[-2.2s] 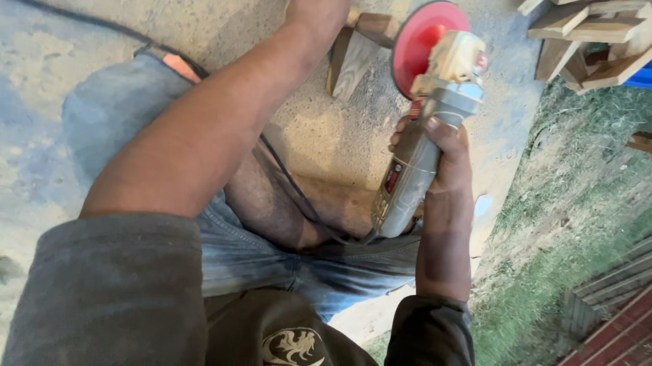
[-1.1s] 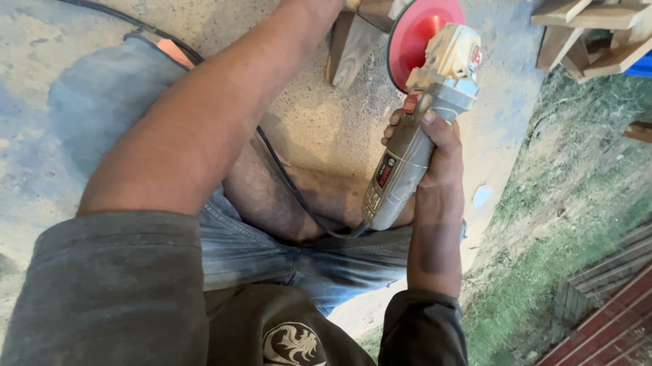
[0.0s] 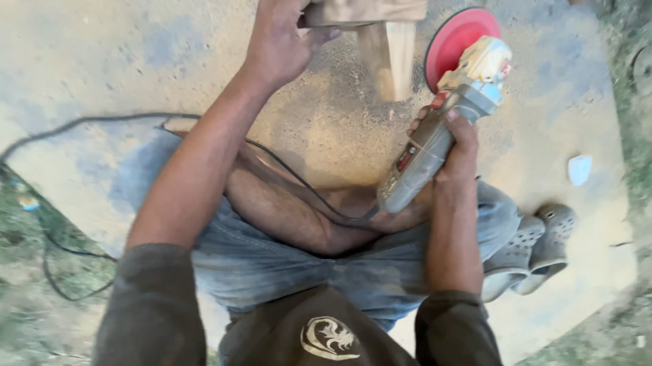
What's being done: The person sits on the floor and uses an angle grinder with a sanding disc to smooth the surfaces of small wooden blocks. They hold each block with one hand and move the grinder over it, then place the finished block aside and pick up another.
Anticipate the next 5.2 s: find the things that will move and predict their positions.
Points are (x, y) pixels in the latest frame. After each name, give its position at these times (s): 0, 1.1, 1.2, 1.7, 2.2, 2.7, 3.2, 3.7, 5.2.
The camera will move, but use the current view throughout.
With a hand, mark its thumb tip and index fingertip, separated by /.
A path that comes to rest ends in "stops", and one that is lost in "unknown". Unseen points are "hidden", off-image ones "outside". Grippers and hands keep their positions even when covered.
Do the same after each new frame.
angle grinder with red sanding disc: (445, 120) (392, 91) (390, 85) (392, 78) (390, 75) (428, 99) (458, 121) (443, 125) (445, 136)
joined wooden block with tapered leg: (382, 30) (361, 44) (357, 43) (360, 45) (364, 47) (388, 52) (364, 46) (330, 64) (351, 67)
left hand: (334, 33)/outside (350, 36)/(340, 18) (351, 30)/(342, 13) (356, 32)/(345, 17) (362, 19)/(354, 14) (345, 30)/(346, 33) (307, 49)/(300, 43) (312, 48)/(320, 44) (334, 41)/(344, 44)
right hand: (451, 113)/(439, 99) (389, 78)/(382, 76) (388, 73)/(379, 70) (392, 59)/(382, 66) (390, 54)/(381, 65) (432, 76)/(417, 82) (471, 100)/(454, 100) (443, 118)/(431, 108) (451, 122)/(437, 116)

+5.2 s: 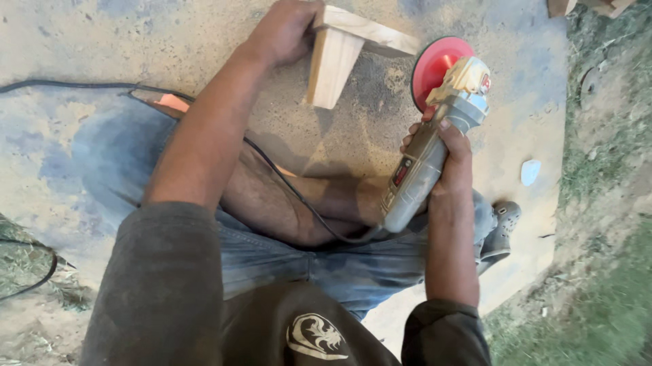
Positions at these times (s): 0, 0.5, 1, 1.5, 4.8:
angle grinder with red sanding disc: (436, 135) (439, 133) (455, 134) (437, 144) (421, 114)
joined wooden block with tapered leg: (344, 49) (282, 44) (322, 60) (313, 44) hidden
left hand: (329, 16)/(338, 21) outside (325, 78)/(330, 54) (313, 48)/(315, 26) unknown
right hand: (445, 123)/(429, 114) (447, 122)/(432, 112) (464, 128)/(448, 116) (437, 144)/(424, 127) (424, 97)/(414, 93)

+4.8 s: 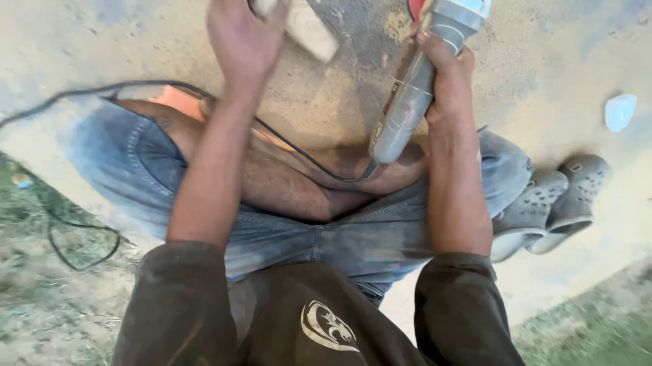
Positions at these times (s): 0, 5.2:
angle grinder with red sanding disc: (428, 59) (416, 66)
right hand: (425, 36)/(417, 35) (416, 44)/(405, 44)

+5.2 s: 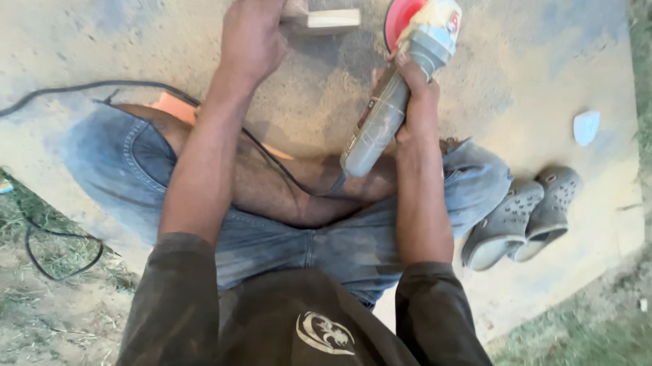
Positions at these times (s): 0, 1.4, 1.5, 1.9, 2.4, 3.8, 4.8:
angle grinder with red sanding disc: (403, 79) (388, 84) (388, 74) (396, 75) (396, 72) (439, 73) (497, 61)
joined wooden block with tapered leg: (321, 18) (331, 6) (335, 5) (341, 2) (345, 2) (304, 10) hidden
left hand: (294, 22)/outside (311, 25)/(317, 11) (313, 21)/(322, 9) (325, 20)/(332, 12) (329, 14)/(339, 9) (293, 45)/(286, 18) unknown
right hand: (404, 60)/(393, 60) (383, 75)/(374, 68) (383, 65)/(377, 59) (395, 57)/(382, 57) (394, 51)/(384, 53) (444, 61)/(438, 46) (512, 46)/(512, 31)

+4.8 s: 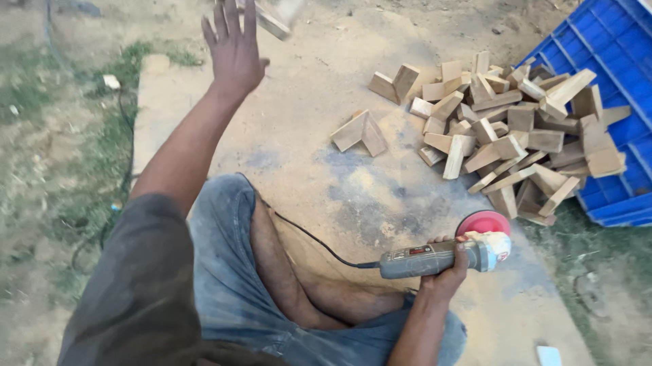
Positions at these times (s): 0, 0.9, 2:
angle grinder with red sanding disc: (453, 254) (441, 262) (439, 257)
joined wooden block with mitred base: (360, 132) (359, 133) (357, 176)
left hand: (271, 66)/(257, 12) (341, 168)/(330, 137) (333, 192)/(339, 172)
right hand: (460, 245)/(460, 240) (448, 252)/(447, 245) (441, 249)/(445, 243)

